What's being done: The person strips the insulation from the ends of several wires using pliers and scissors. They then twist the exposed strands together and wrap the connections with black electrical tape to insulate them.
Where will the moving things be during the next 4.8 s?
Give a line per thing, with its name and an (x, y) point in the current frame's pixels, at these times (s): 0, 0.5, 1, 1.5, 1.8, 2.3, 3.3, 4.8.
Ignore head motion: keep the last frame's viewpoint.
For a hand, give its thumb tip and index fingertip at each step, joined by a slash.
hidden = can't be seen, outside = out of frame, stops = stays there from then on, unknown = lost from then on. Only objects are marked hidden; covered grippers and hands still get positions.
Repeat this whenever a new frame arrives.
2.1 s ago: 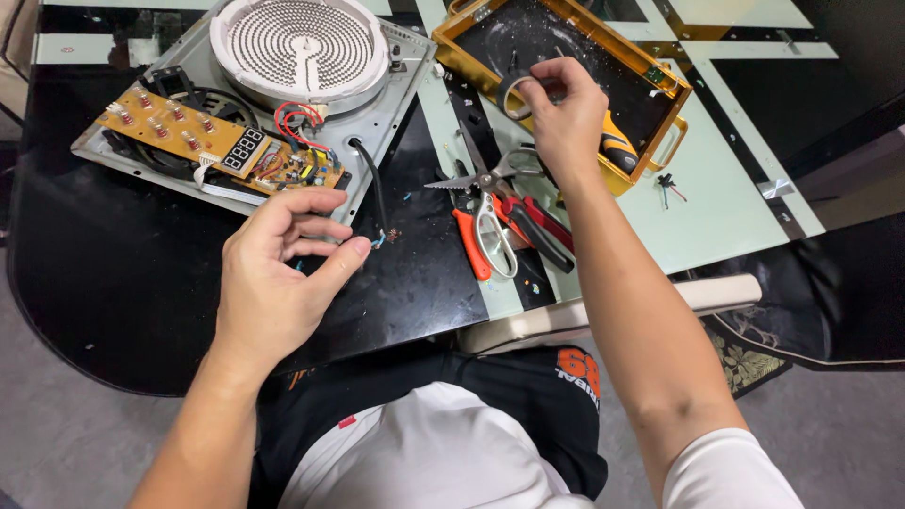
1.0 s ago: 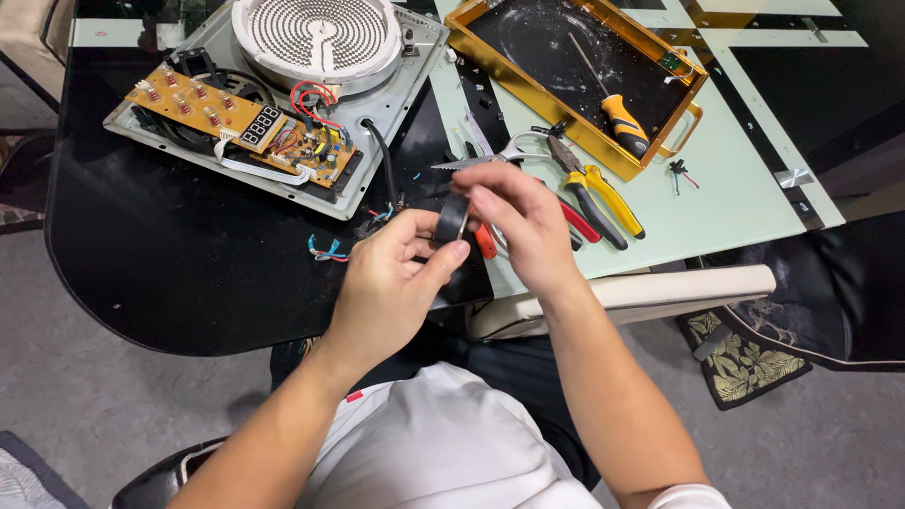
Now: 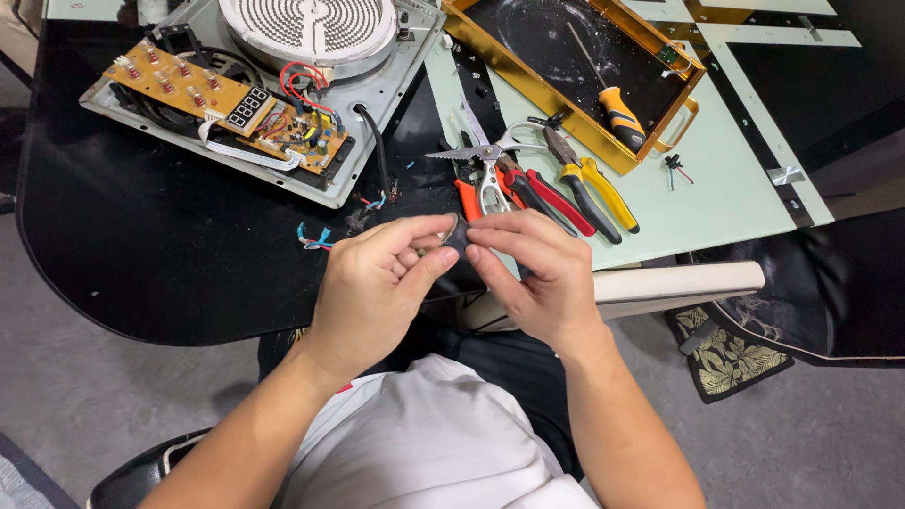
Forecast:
roll of black electrical tape: (454, 236) (442, 293) (394, 316) (399, 345) (388, 364) (387, 361) (387, 361) (392, 294)
left hand: (451, 255)/(447, 219) (438, 303)/(432, 280) (392, 292)/(394, 270) (396, 297)/(406, 273) (395, 313)/(406, 287) (395, 310)/(408, 290) (397, 313)/(414, 292) (426, 321)/(393, 306)
right hand: (472, 251)/(475, 232) (456, 310)/(462, 299) (449, 290)/(437, 266) (429, 327)/(415, 320) (412, 356)/(394, 350) (411, 343)/(397, 329) (411, 341)/(389, 326) (419, 283)/(390, 257)

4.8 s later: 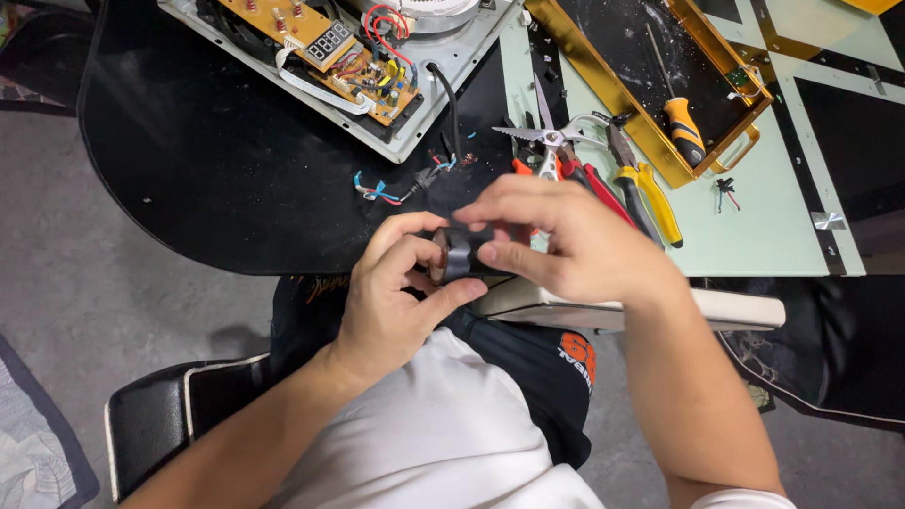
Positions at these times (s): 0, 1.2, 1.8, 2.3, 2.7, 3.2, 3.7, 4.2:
roll of black electrical tape: (452, 254) (448, 279) (451, 280) (455, 265) (445, 265) stops
left hand: (478, 290)/(446, 268) (471, 324)/(449, 289) (469, 322)/(449, 301) (461, 308)/(438, 299) (459, 311)/(439, 297) (462, 313)/(438, 292) (457, 309)/(429, 296) (461, 303)/(433, 292)
right hand: (488, 249)/(465, 215) (474, 279)/(467, 264) (472, 272)/(480, 273) (489, 256)/(473, 234) (469, 271)/(464, 251) (480, 272)/(475, 252) (473, 260)/(479, 211) (471, 264)/(442, 189)

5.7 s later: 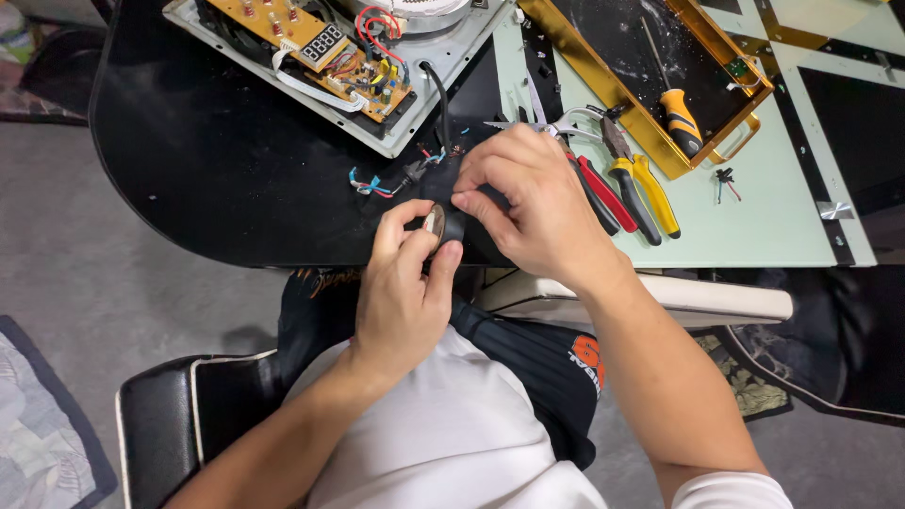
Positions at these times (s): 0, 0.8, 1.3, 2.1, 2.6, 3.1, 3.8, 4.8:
roll of black electrical tape: (444, 226) (432, 205) (435, 206) (445, 202) (442, 196) (446, 193) (450, 182) (434, 168)
black power cord with spliced colored wires: (443, 154) (443, 154) (443, 154) (441, 165) (439, 163) (445, 156) (450, 162) (446, 185)
left hand: (456, 248)/(443, 251) (451, 205)/(433, 209) (444, 223)/(375, 194) (441, 183)/(431, 181) (443, 178)/(429, 172) (444, 185)/(436, 158) (442, 177)/(433, 165) (443, 197)/(444, 184)
right hand: (457, 201)/(470, 193) (431, 155)/(437, 148) (435, 159)/(441, 152) (443, 163)/(445, 153) (446, 160)/(445, 157) (461, 154)/(440, 146) (435, 181)/(444, 189) (429, 182)/(438, 162)

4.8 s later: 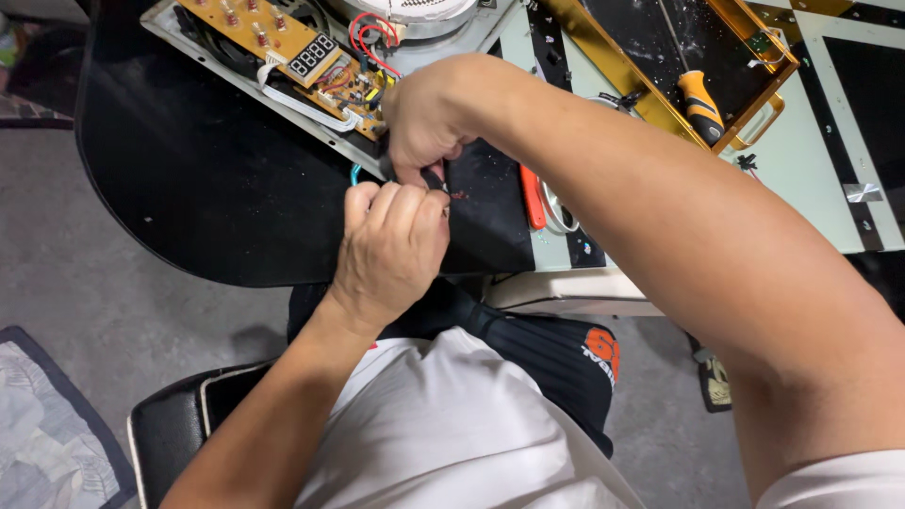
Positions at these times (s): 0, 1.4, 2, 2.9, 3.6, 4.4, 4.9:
roll of black electrical tape: (433, 178) (410, 159) (458, 216) (473, 218) (441, 205) (399, 189) (374, 190)
black power cord with spliced colored wires: (444, 206) hidden (427, 174) (434, 191) (414, 187) (412, 197) (419, 202)
left hand: (443, 213)/(443, 200) (419, 192)/(412, 179) (417, 195)/(408, 187) (426, 212)/(423, 199) (410, 200)/(404, 194) (416, 211)/(407, 214) (426, 214)/(417, 215)
right hand: (428, 194)/(436, 172) (392, 161)/(403, 125) (464, 216)/(477, 205) (452, 213)/(459, 224) (412, 191)/(403, 183) (459, 141)/(447, 140) (365, 172)/(356, 155)

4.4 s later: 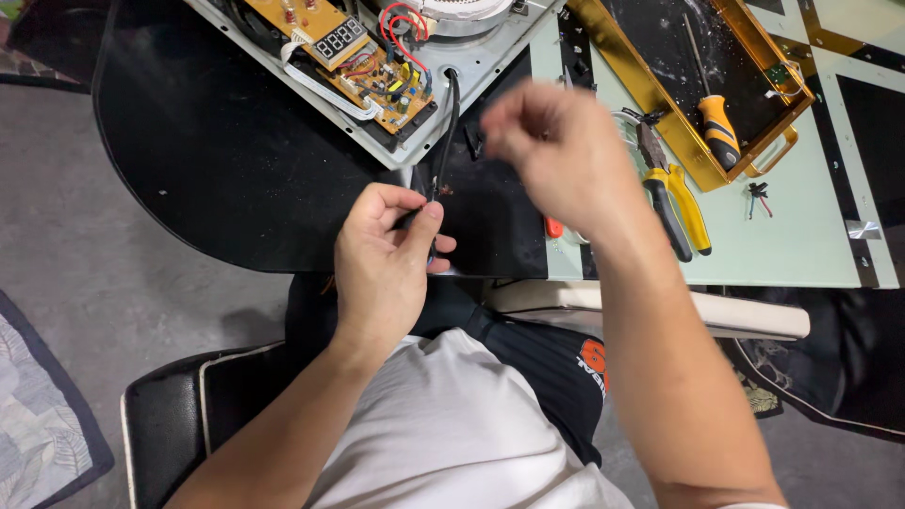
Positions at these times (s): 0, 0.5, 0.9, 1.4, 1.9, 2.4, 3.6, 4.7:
roll of black electrical tape: (421, 181) (394, 179) (424, 195) (468, 219) hidden hidden (457, 213) (443, 239)
black power cord with spliced colored wires: (434, 191) (441, 196) (409, 217) (449, 187) (450, 205) (429, 203) (473, 210) (470, 217)
left hand: (438, 205)/(426, 207) (447, 210)/(437, 209) (448, 205)/(434, 212) (441, 201)/(431, 205) (445, 212)/(435, 217) (435, 217)/(421, 207) (461, 227)/(452, 200) (460, 247)/(444, 241)
right hand: (488, 138)/(475, 136) (387, 160)/(378, 142) (397, 182)/(406, 175) (468, 230)/(488, 229) (465, 212)/(458, 210) (440, 200)/(436, 191) (485, 230)/(480, 226) (477, 225)/(476, 224)

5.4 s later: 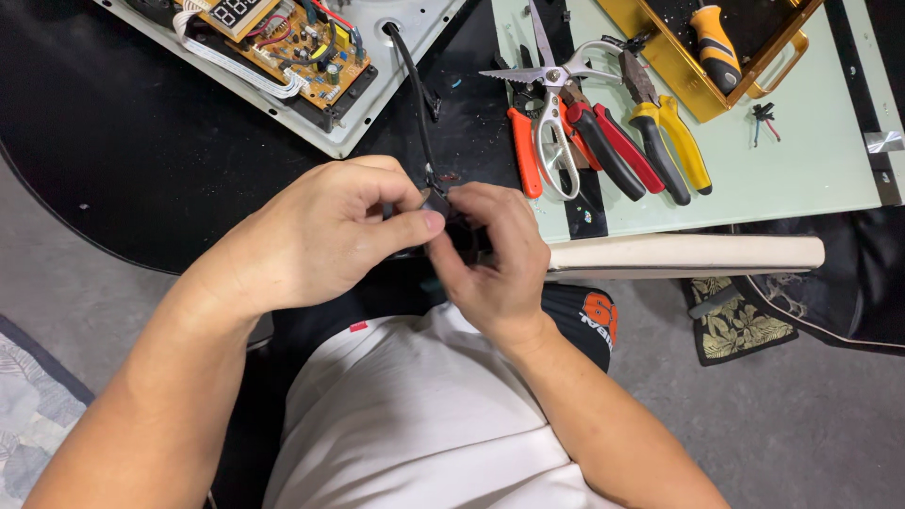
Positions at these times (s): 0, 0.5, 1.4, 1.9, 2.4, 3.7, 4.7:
roll of black electrical tape: (428, 209) (447, 213) (480, 221) (477, 223) (466, 202) (406, 189) (361, 162)
black power cord with spliced colored wires: (431, 182) (421, 175) (440, 182) (437, 193) (426, 193) (396, 193) (393, 201)
left hand: (433, 225)/(401, 237) (418, 227)/(406, 174) (438, 208)/(431, 196) (429, 203)/(420, 199) (415, 196)/(408, 192) (371, 214)/(387, 177) (403, 227)/(363, 177)
right hand: (435, 222)/(455, 196) (452, 196)/(455, 183) (488, 209)/(501, 182) (474, 220)/(478, 217) (439, 207)/(436, 220) (423, 161)/(391, 175) (402, 180)/(404, 151)

